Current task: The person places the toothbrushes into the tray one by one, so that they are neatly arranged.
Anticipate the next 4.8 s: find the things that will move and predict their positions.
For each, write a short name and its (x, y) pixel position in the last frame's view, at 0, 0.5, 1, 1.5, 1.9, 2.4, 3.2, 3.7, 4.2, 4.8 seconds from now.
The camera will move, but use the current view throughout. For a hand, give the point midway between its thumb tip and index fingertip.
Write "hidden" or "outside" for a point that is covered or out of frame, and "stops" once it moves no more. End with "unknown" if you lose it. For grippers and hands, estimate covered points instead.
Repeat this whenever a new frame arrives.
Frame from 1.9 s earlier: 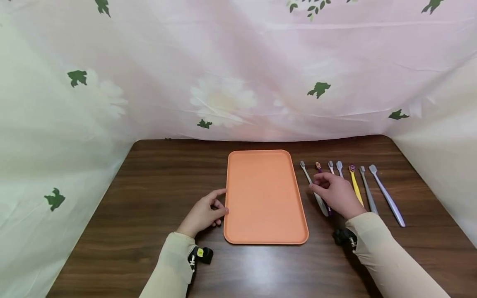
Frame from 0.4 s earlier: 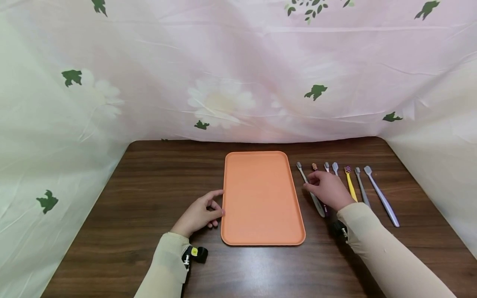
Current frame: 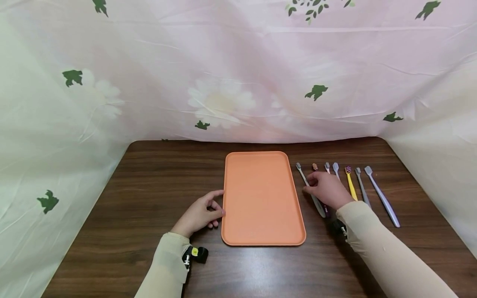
light gray toothbrush: (311, 190) (311, 190) (309, 190) (309, 191) (308, 192) (307, 191) (305, 190) (303, 186) (300, 188) (297, 188)
right hand: (310, 185) (310, 186) (311, 186) (310, 186) (310, 187) (308, 186) (306, 184) (304, 182) (302, 183) (299, 183)

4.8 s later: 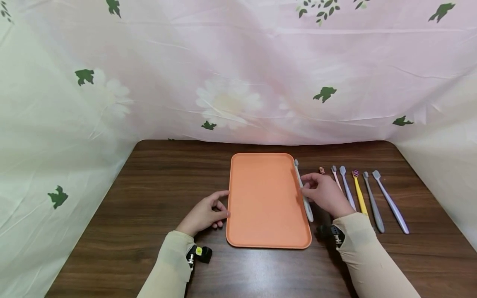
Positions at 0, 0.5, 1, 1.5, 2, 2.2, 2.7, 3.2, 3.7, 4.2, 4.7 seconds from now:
light gray toothbrush: (303, 190) (299, 191) (296, 190) (291, 191) (286, 193) (284, 193) (281, 193) (278, 193) (275, 193) (271, 192) (266, 193)
right hand: (306, 186) (301, 186) (297, 186) (293, 186) (287, 188) (286, 188) (282, 188) (279, 188) (276, 187) (272, 186) (267, 188)

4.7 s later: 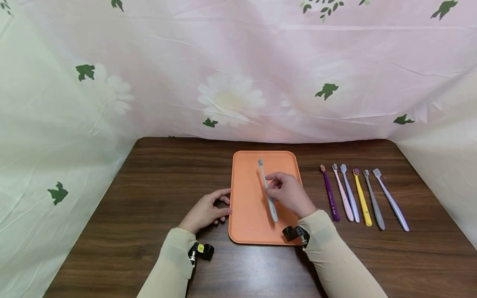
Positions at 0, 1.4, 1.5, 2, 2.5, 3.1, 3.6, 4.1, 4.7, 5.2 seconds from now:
light gray toothbrush: (268, 190) (258, 188) (257, 188) (254, 189) (249, 189) (244, 190) (241, 190) (239, 192) stops
right hand: (268, 185) (258, 183) (258, 183) (255, 183) (250, 183) (245, 183) (242, 184) (240, 185) stops

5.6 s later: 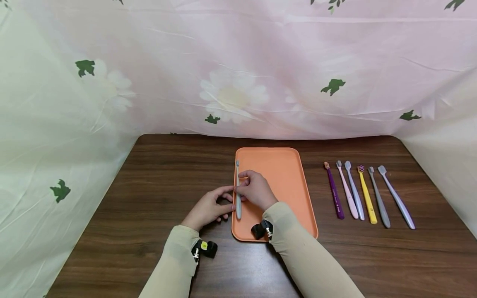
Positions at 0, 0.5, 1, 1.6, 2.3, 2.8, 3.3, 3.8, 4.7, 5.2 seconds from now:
right hand: (239, 183) (239, 184) (238, 184) (239, 185) (242, 186) (248, 184) (255, 182) (261, 183) (269, 184) (271, 184)

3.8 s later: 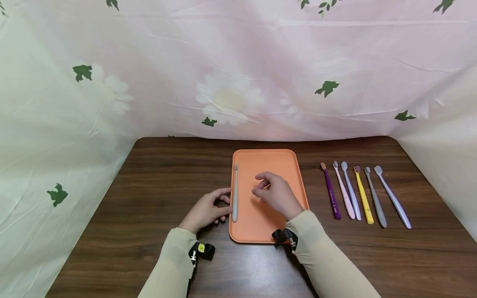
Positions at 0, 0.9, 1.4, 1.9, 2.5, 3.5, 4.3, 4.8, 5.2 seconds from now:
right hand: (257, 185) (265, 185) (267, 186) (270, 185) (277, 184) (291, 186) (302, 184) (306, 184) (310, 183)

